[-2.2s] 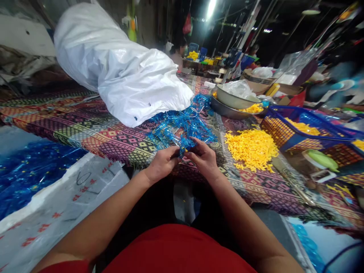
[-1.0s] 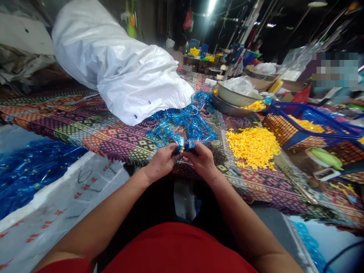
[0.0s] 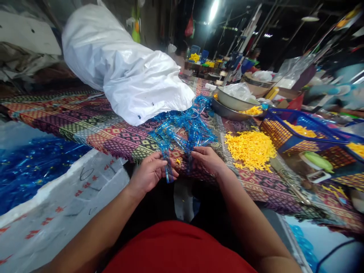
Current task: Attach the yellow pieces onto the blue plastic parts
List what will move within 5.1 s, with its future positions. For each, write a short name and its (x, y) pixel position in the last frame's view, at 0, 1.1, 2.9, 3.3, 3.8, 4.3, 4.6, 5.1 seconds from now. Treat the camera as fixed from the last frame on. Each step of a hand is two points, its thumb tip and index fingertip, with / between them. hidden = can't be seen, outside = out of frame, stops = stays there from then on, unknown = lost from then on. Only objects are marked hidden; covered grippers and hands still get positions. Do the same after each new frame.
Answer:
translucent blue plastic shell: (168, 167) (167, 181) (165, 154) stops
narrow blue plastic part: (190, 158) (189, 166) (192, 165) (198, 164) (195, 156) (197, 161) (199, 161) (202, 159)
left hand: (168, 162)/(171, 159) (172, 173)/(172, 173) (172, 150)/(167, 139) (171, 149)/(167, 141) (171, 150)/(168, 143) stops
right hand: (189, 153)/(193, 157) (192, 156)/(191, 155) (193, 164)/(189, 162) (204, 163)/(203, 160) (194, 165)/(191, 160) (199, 166)/(195, 161) (204, 165)/(199, 158) (215, 170)/(206, 163)

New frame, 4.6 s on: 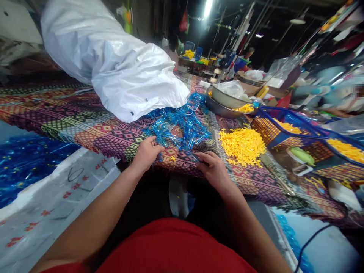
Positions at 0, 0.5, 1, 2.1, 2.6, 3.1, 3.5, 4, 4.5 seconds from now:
translucent blue plastic shell: (159, 152) (159, 152) (158, 152) (159, 174) (162, 178) (168, 177) (151, 144) hidden hidden
small yellow plastic piece: (173, 159) (173, 159) (173, 159) hidden (176, 158) (183, 158) (190, 161) (200, 165) (210, 169)
left hand: (165, 148)/(163, 141) (165, 148)/(163, 142) (163, 147)/(162, 142) (165, 165)/(165, 164) (171, 170)/(171, 165) (177, 172)/(177, 167) (160, 146)/(156, 136) (153, 136)/(152, 130) (201, 157)/(199, 154)
right hand: (199, 162)/(194, 155) (209, 167)/(201, 160) (233, 164)/(233, 161) (176, 158)/(174, 158) (179, 159)/(176, 158) (187, 159)/(185, 158) (226, 159)/(223, 157) (236, 166)/(232, 166) (213, 173)/(209, 172)

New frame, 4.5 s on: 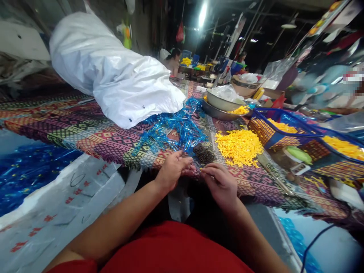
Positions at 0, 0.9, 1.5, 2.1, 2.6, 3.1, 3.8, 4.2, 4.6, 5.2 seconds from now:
translucent blue plastic shell: hidden (179, 170) (173, 170) (169, 173) (164, 184) (169, 168) (172, 171) (173, 173) (174, 173) (170, 190)
small yellow plastic piece: (201, 169) (179, 172) (173, 173) (174, 174) (170, 170) (172, 171) (175, 174) (175, 176) (176, 177) (178, 178)
left hand: (193, 159)/(192, 156) (182, 178)/(185, 178) (174, 175)/(178, 180) (172, 172)/(173, 180) (169, 170)/(169, 176) (171, 170)/(170, 179) (173, 175)/(173, 181) (173, 176)/(173, 184) (174, 177)/(173, 185) (177, 178)/(177, 186)
right hand: (205, 173)/(201, 173) (187, 175)/(179, 173) (180, 173)/(173, 172) (181, 163)/(177, 163) (184, 158)/(182, 161) (180, 171)/(177, 173) (181, 173)/(180, 176) (182, 174)/(181, 177) (181, 173)/(180, 176) (183, 175)/(178, 176)

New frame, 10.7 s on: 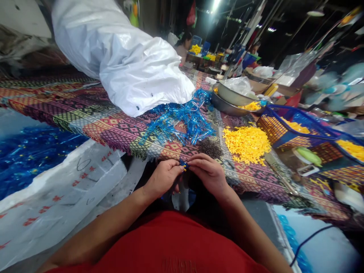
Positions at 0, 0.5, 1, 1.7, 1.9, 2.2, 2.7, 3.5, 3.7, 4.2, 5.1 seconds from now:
translucent blue plastic shell: (183, 164) (181, 163) (181, 164) (182, 163) (182, 163) (182, 163) (175, 173) (176, 172) (172, 142) hidden hidden
small yellow plastic piece: (184, 169) (184, 169) (184, 169) (183, 168) (183, 168) (183, 167) (180, 162) (182, 161) hidden hidden hidden
left hand: (184, 167)/(183, 175) (184, 167)/(182, 175) (185, 168)/(183, 177) (182, 167)/(180, 175) (182, 168)/(181, 174) (182, 167)/(181, 173) (179, 162)/(181, 170) (179, 159)/(181, 168) (179, 151)/(178, 150) (183, 147)/(180, 145) (188, 163)/(189, 171)
right hand: (191, 167)/(187, 166) (192, 167)/(188, 166) (192, 168)/(191, 169) (191, 168)/(189, 170) (191, 168)/(189, 170) (190, 167)/(188, 170) (188, 171)/(183, 173) (189, 170)/(186, 171) (193, 167)/(192, 168) (201, 165)/(203, 165) (196, 167)/(192, 167)

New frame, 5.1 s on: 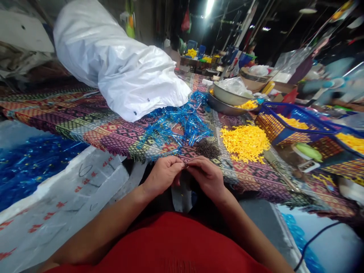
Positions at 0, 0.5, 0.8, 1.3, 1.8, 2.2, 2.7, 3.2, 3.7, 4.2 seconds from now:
left hand: (184, 164)/(185, 172) (183, 167)/(185, 177) (184, 170)/(185, 180) (183, 169)/(185, 177) (182, 171)/(183, 176) (183, 169)/(184, 175) (186, 168)/(187, 172) (184, 159)/(186, 154) (176, 153)/(178, 153) (177, 148)/(176, 143)
right hand: (191, 168)/(188, 168) (189, 171)/(186, 172) (189, 172)/(188, 176) (188, 172)/(188, 176) (188, 174)/(186, 175) (188, 174)/(185, 174) (190, 173)/(185, 172) (195, 166)/(192, 166) (199, 158)/(196, 158) (192, 154)/(190, 155)

